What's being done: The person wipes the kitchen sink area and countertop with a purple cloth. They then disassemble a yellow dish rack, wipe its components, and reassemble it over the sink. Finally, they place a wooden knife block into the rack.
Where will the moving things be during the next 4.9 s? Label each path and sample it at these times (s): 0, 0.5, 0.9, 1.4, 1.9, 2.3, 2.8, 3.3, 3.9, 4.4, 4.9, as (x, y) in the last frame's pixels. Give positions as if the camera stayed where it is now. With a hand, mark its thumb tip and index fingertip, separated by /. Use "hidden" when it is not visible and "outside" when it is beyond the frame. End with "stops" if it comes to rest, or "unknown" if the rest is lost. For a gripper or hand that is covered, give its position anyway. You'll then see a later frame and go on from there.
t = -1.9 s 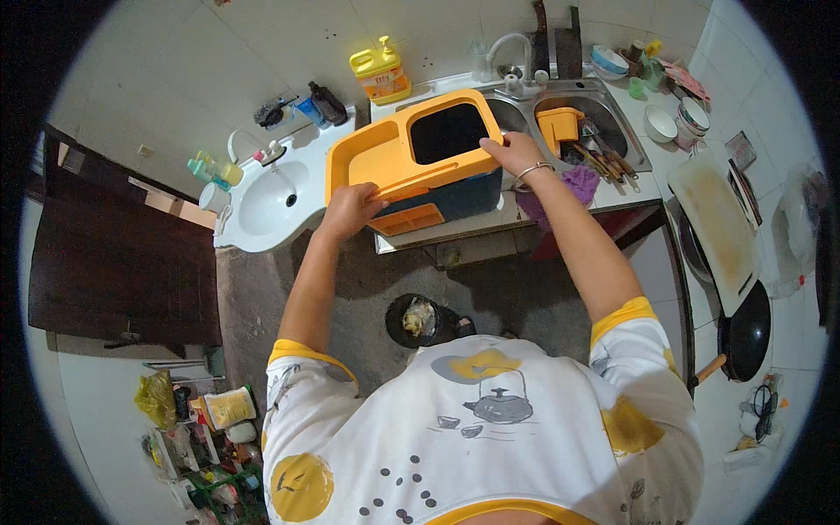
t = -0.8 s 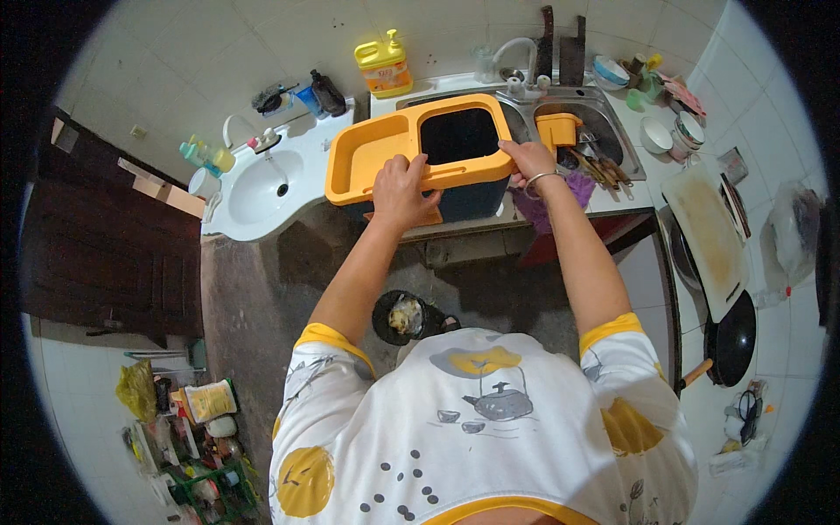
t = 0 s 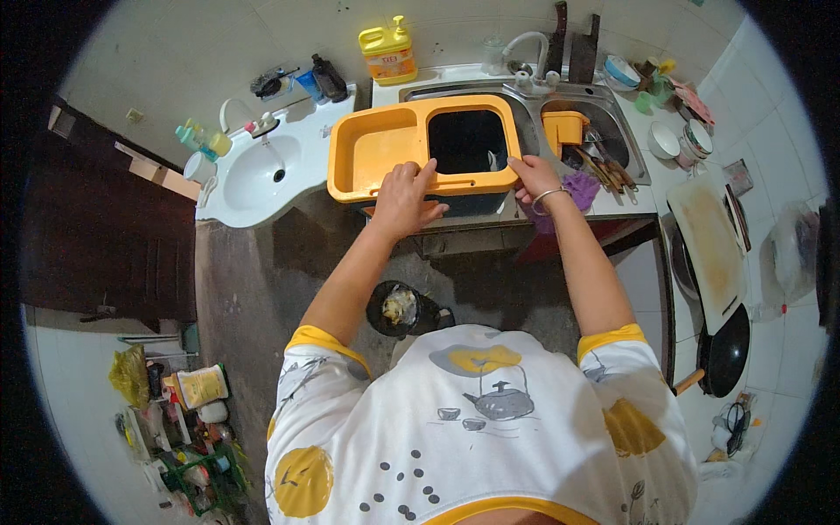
yellow and dark blue utensil rack: (425, 151) (422, 156) (430, 156) (436, 157) (421, 154) (413, 145) (402, 162) stops
yellow slotted knife and cutlery insert: (564, 129) (564, 129) (564, 129) (564, 129) (564, 129) (564, 129) (564, 129) (559, 142) (567, 120) (556, 66) (529, 35)
left hand: (436, 199)/(430, 163) (347, 116)/(345, 115) (349, 118)/(361, 125) (353, 120)/(364, 126) (336, 153)/(356, 153) (326, 139)/(345, 138) (318, 189)/(329, 182) (272, 226)/(289, 223) (502, 107)/(490, 86) (538, 97)/(524, 82) (492, 68)/(472, 53)
right hand: (507, 159)/(511, 171) (506, 99)/(508, 108) (505, 102)/(504, 114) (510, 106)/(512, 115) (520, 134)/(508, 145) (511, 105)/(510, 128) (486, 127)/(485, 142) (577, 124)/(577, 137) (582, 115)/(579, 120) (580, 80)/(570, 76) (570, 48)/(550, 47)

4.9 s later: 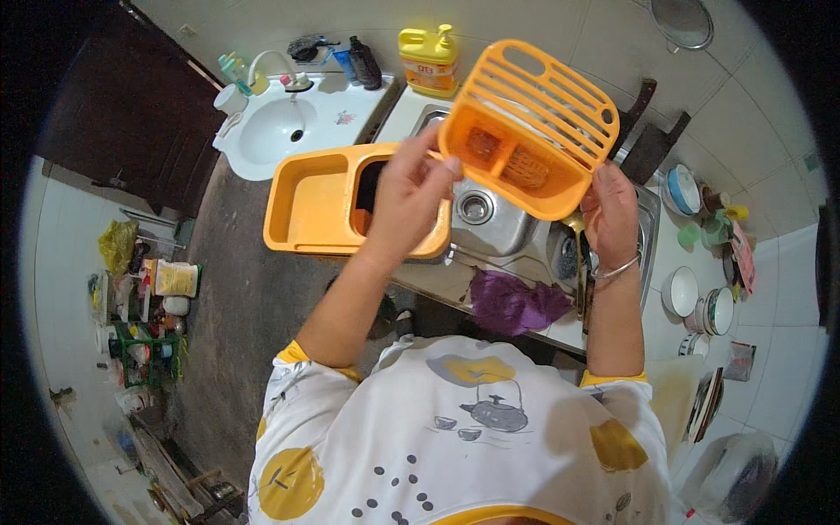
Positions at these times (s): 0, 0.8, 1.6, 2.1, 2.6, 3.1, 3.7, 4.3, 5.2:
yellow slotted knife and cutlery insert: (528, 131) (381, 178) (354, 139) (375, 185) (375, 185) (376, 184) (367, 179) (372, 180) (348, 121)
left hand: (453, 162)/(447, 127) (358, 185)/(365, 186) (320, 171)/(328, 174) (354, 223)/(354, 206) (359, 218)/(353, 204) (362, 215)/(351, 206) (358, 193)/(354, 161) (363, 209)/(357, 173) (349, 138)/(337, 100)
right hand: (595, 165)/(572, 149) (473, 154)/(460, 146) (426, 117)/(423, 103) (433, 197)/(446, 169) (437, 195)/(450, 172) (443, 190)/(455, 171) (427, 202)/(422, 168) (434, 213)/(433, 161) (418, 133)/(438, 86)

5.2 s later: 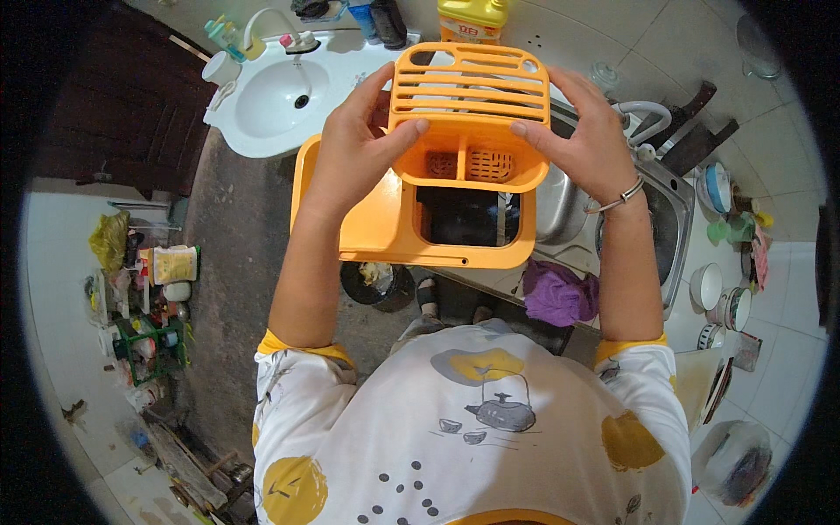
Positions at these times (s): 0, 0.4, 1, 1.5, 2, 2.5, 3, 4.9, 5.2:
yellow slotted knife and cutlery insert: (470, 118) (474, 117) (471, 184) (473, 189) (472, 191) stops
left hand: (421, 122)/(396, 68) (428, 121)/(405, 69) (435, 200)/(411, 149) (437, 207)/(409, 156) (438, 213)/(407, 158) (432, 209)/(410, 160) (432, 205)/(415, 169) (416, 191)/(402, 181) (412, 185)/(402, 179)
right hand: (521, 129)/(544, 71) (526, 124)/(542, 71) (512, 200)/(528, 147) (510, 206)/(531, 147) (511, 212)/(537, 151) (509, 210)/(536, 151) (507, 204)/(529, 157) (530, 187)/(522, 166) (581, 212)/(570, 201)

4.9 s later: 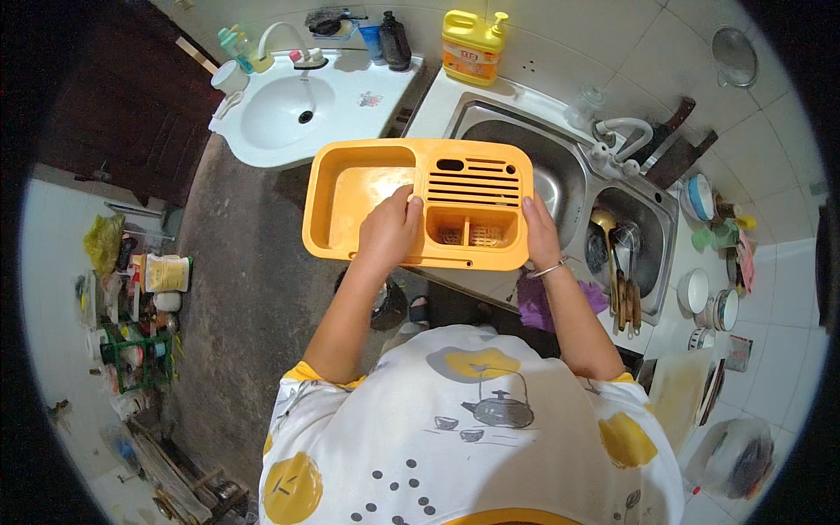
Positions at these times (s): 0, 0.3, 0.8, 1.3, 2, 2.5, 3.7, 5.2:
purple cloth: (549, 302) (549, 302) (558, 305) (509, 201) (477, 182) (459, 147) (419, 167) (376, 172)
left hand: (422, 199)/(409, 190) (418, 194)/(408, 190) (414, 206)/(404, 192) (421, 252)/(409, 221) (431, 270)/(407, 246) (433, 274)/(405, 251) (413, 165)/(412, 152) (372, 184)/(371, 173)
right hand: (525, 198)/(518, 179) (572, 221)/(561, 213) (557, 305)/(559, 290) (556, 194)/(555, 169) (517, 206)/(510, 187) (493, 156)/(487, 145) (490, 197)/(522, 153) (486, 203)/(518, 165)

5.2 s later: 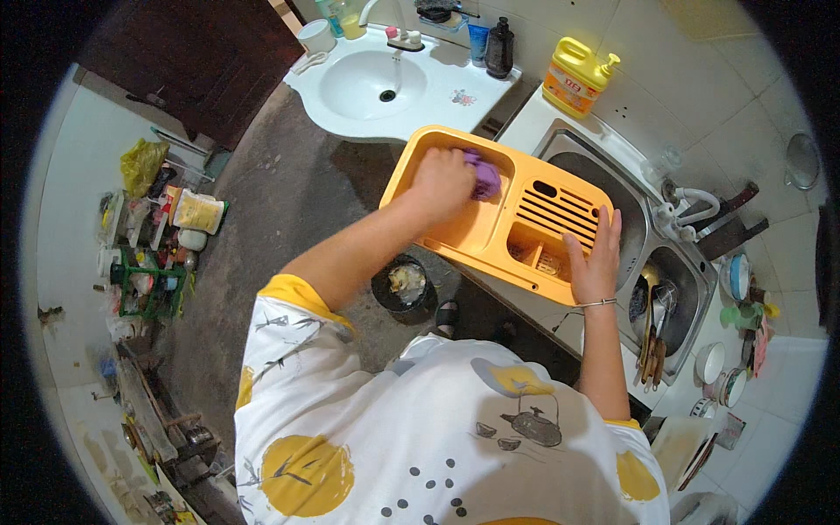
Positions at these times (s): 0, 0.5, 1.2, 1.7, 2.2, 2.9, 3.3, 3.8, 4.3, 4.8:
yellow and dark blue utensil rack: (499, 215) (498, 215) (490, 213) (487, 211) (488, 212) (504, 216) (505, 215) (481, 217) (491, 218) (508, 217)
purple cloth: (480, 177) (450, 182) (474, 198) (429, 135) (423, 236) (402, 166) (454, 202) (447, 217) (348, 193) (501, 252)
left hand: (461, 186)/(462, 174) (431, 209)/(422, 202) (469, 181)/(479, 187) (424, 155)/(416, 150) (437, 270)/(423, 261) (450, 202)/(446, 176) (484, 207)/(487, 193) (441, 240)/(444, 223) (304, 173)/(303, 166) (549, 292)/(547, 277)

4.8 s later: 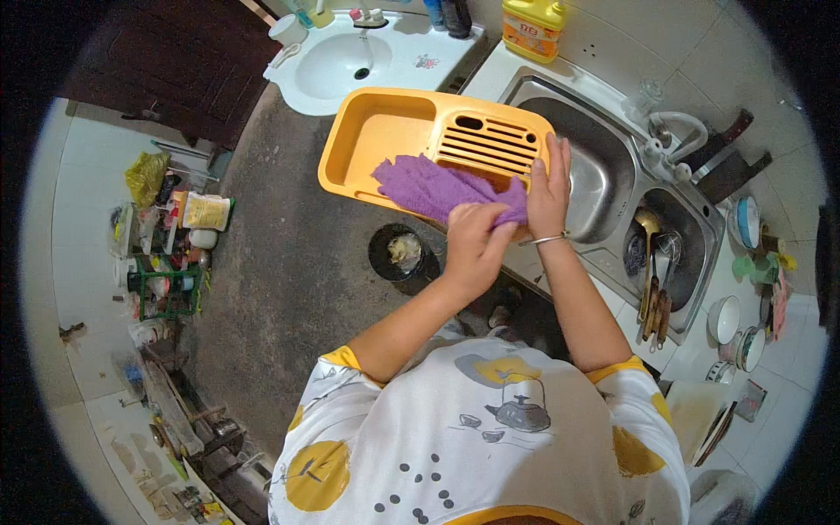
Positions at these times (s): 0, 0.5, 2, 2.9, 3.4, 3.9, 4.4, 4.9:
yellow and dark blue utensil rack: (433, 150) (414, 179) (428, 162) (435, 154) (433, 155) (437, 152) stops
purple cloth: (444, 190) (334, 272) (503, 183) (510, 174) (551, 166) (538, 169) (522, 164) (497, 157)
left hand: (503, 229)/(498, 212) (282, 292)/(285, 233) (414, 171)/(402, 146) (442, 178)/(435, 142) (445, 181)/(436, 146) (448, 186)/(437, 144) (449, 189)/(438, 147) (438, 173)/(437, 144)
right hand: (536, 161)/(552, 136) (549, 262)/(532, 253) (520, 188)/(525, 137) (513, 177)/(504, 148) (546, 189)/(537, 165) (475, 192)/(503, 213) (432, 212)/(473, 196) (444, 190)/(483, 211)

